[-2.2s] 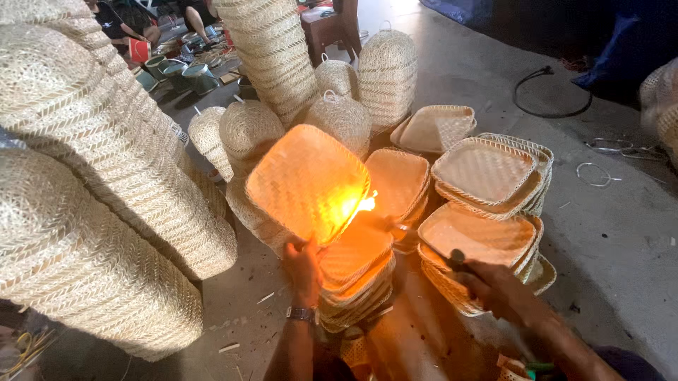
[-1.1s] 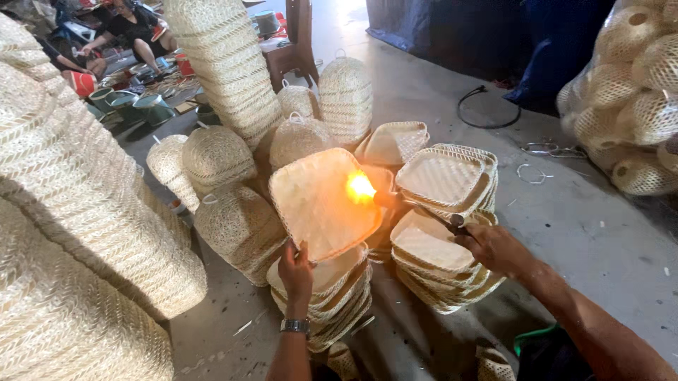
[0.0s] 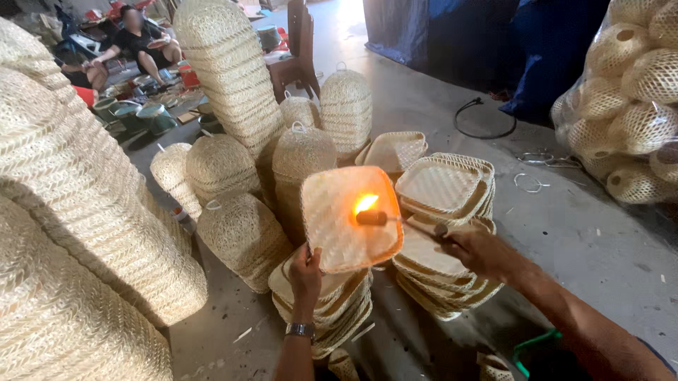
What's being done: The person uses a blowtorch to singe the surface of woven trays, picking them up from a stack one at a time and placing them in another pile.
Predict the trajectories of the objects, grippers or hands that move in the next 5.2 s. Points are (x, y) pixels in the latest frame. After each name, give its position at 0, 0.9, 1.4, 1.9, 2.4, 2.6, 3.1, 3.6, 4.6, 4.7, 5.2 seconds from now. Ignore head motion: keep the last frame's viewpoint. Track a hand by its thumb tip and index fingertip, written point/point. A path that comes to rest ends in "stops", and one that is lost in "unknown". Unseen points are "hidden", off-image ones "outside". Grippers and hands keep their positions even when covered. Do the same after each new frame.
blowtorch: (430, 233) (405, 211) (414, 228) (457, 204) (464, 207) (453, 219) (424, 266) (430, 280) (437, 238) (439, 264) (426, 217)
square woven tray: (352, 219) (356, 230) (360, 227) (381, 219) (426, 287) (425, 304) (371, 244) (315, 212) (323, 218) (320, 217) (338, 225)
left hand: (319, 248)/(317, 246) (314, 252)/(311, 245) (316, 251)/(319, 244) (346, 264)/(352, 262) (359, 251)/(350, 223) (371, 260)/(375, 248) (313, 248)/(321, 255) (272, 249)/(277, 245) (276, 252)/(284, 252) (272, 248)/(281, 254) (286, 252)/(292, 249)
right hand: (442, 247)/(445, 253) (422, 224)/(416, 221) (424, 246)/(423, 241) (440, 233)/(447, 236) (466, 248)/(472, 238) (460, 254)/(467, 245) (443, 287)/(438, 277) (445, 300)/(442, 294) (451, 258)/(456, 260) (457, 279)/(457, 284) (436, 235)/(439, 235)

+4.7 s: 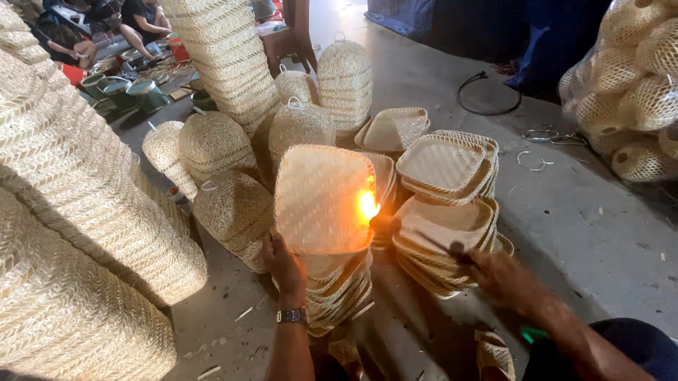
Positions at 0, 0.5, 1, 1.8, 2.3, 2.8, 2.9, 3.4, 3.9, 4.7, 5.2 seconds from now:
blowtorch: (447, 250) (435, 202) (417, 226) (449, 198) (437, 216) (471, 250) (464, 256) (436, 257) (448, 248) (478, 247) (465, 264)
square woven tray: (324, 200) (343, 208) (347, 206) (387, 264) (397, 266) (359, 226) (353, 229) (335, 238) (335, 236) (324, 230) (317, 209)
left hand: (275, 231)/(284, 237) (289, 235)/(296, 232) (293, 229)/(302, 224) (324, 231)/(331, 227) (368, 237)/(373, 249) (347, 240)/(354, 240) (332, 231)/(341, 239) (301, 236)/(307, 241) (284, 240)/(291, 247) (261, 244)/(269, 244) (262, 236)/(269, 226)
right hand: (466, 266)/(465, 271) (446, 221)/(448, 221) (435, 247)/(429, 248) (451, 220)/(449, 211) (444, 237)/(437, 226) (472, 272)/(478, 279) (476, 271)/(477, 289) (455, 269)/(448, 278) (466, 253)/(457, 256) (494, 254)/(497, 276) (485, 275)/(477, 285)

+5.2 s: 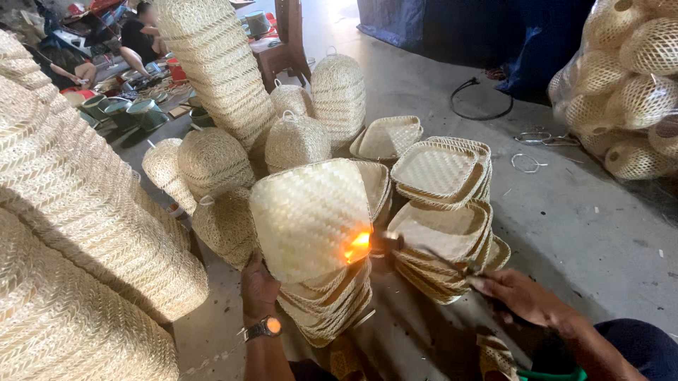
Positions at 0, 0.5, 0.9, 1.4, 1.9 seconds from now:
blowtorch: (461, 270) (445, 249) (422, 242) (417, 262) (424, 260)
square woven tray: (311, 220) (336, 232) (337, 227) (307, 221) (290, 222)
left hand: (258, 250)/(264, 239) (285, 248)/(300, 254) (311, 248)/(315, 237) (282, 241)/(287, 231) (267, 252)/(273, 241)
right hand: (481, 280)/(474, 291) (461, 257)/(459, 270) (438, 251)/(431, 262) (431, 271)/(431, 281) (445, 270)/(442, 282)

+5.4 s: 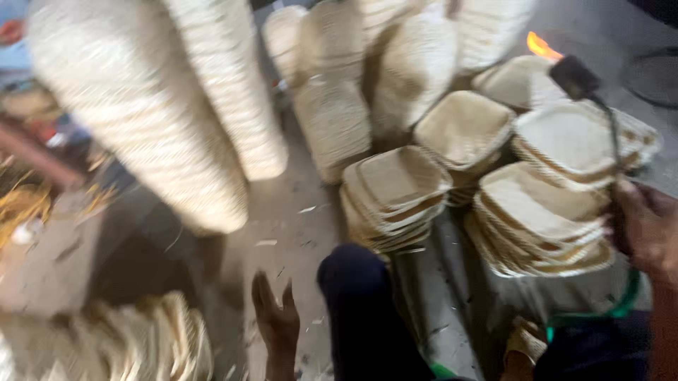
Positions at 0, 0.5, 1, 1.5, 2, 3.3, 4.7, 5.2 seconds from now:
blowtorch: hidden (661, 200) (660, 199) (614, 209) (540, 232) (602, 199) (576, 172) (607, 174)
square woven tray: (540, 199) (540, 199) (536, 213) (471, 158) (437, 96) (459, 108) (483, 128) (477, 129)
left hand: (289, 289)/(265, 274) (504, 222)/(500, 232) (493, 232)/(491, 234) (433, 186)/(433, 189) (402, 152)/(400, 151) (409, 140)/(411, 146) (426, 138)/(429, 142) (419, 140)/(423, 139)

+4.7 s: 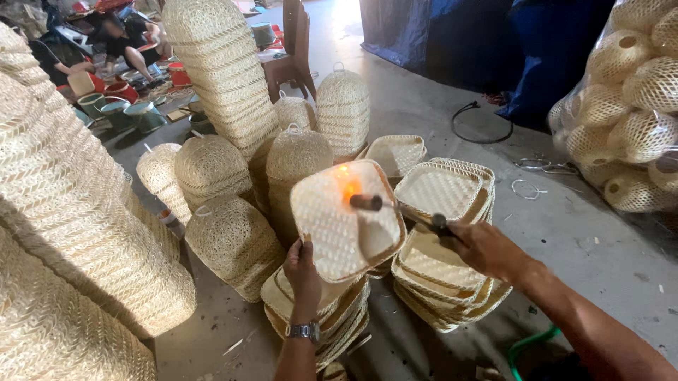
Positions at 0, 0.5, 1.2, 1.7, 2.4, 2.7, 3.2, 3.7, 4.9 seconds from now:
blowtorch: (429, 224) (447, 218) (441, 212) (416, 229) (483, 194) (475, 216) (446, 259) (452, 235) (445, 254)
square woven tray: (347, 220) (344, 222) (376, 263) (395, 296) (404, 221) (346, 199) (322, 193) (328, 199) (343, 208)
left hand: (308, 239)/(313, 238) (303, 242)/(307, 238) (336, 244)/(337, 244) (370, 263)/(362, 241) (364, 271)/(366, 268) (323, 249)/(326, 246) (306, 242)/(306, 237) (310, 246)/(311, 243) (315, 246)/(309, 241)
right hand: (445, 243)/(438, 242) (458, 235)/(456, 230) (446, 243)/(452, 235) (426, 255)/(434, 244) (472, 219)/(479, 224) (480, 237)/(478, 231) (461, 275)/(456, 269) (462, 252)/(465, 247) (460, 269)/(452, 261)

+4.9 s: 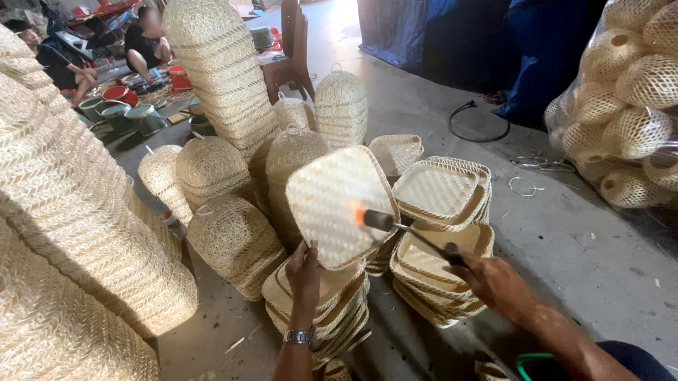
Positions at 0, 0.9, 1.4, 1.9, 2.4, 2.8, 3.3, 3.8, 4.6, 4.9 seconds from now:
blowtorch: (441, 252) (472, 247) (464, 222) (487, 216) (481, 245) (442, 229) (464, 239) (483, 235) (477, 221) (496, 226)
square woven tray: (341, 207) (346, 218) (393, 232) (409, 225) (381, 215) (382, 216) (354, 203) (340, 222) (352, 227) (341, 220)
left hand: (314, 245)/(308, 240) (310, 250)/(312, 248) (344, 266)/(349, 259) (380, 293)/(387, 279) (361, 283)/(367, 266) (365, 284)/(369, 273) (355, 266)/(355, 257) (312, 252)/(316, 250) (300, 250)/(305, 242) (285, 250)/(295, 245)
right hand: (456, 267)/(448, 259) (483, 264)/(484, 278) (454, 251)/(459, 254) (486, 243)/(484, 246) (494, 259)/(494, 254) (459, 248)/(457, 241) (483, 255)/(479, 252) (505, 247)/(494, 246) (491, 233)/(491, 241) (510, 237)/(516, 254)

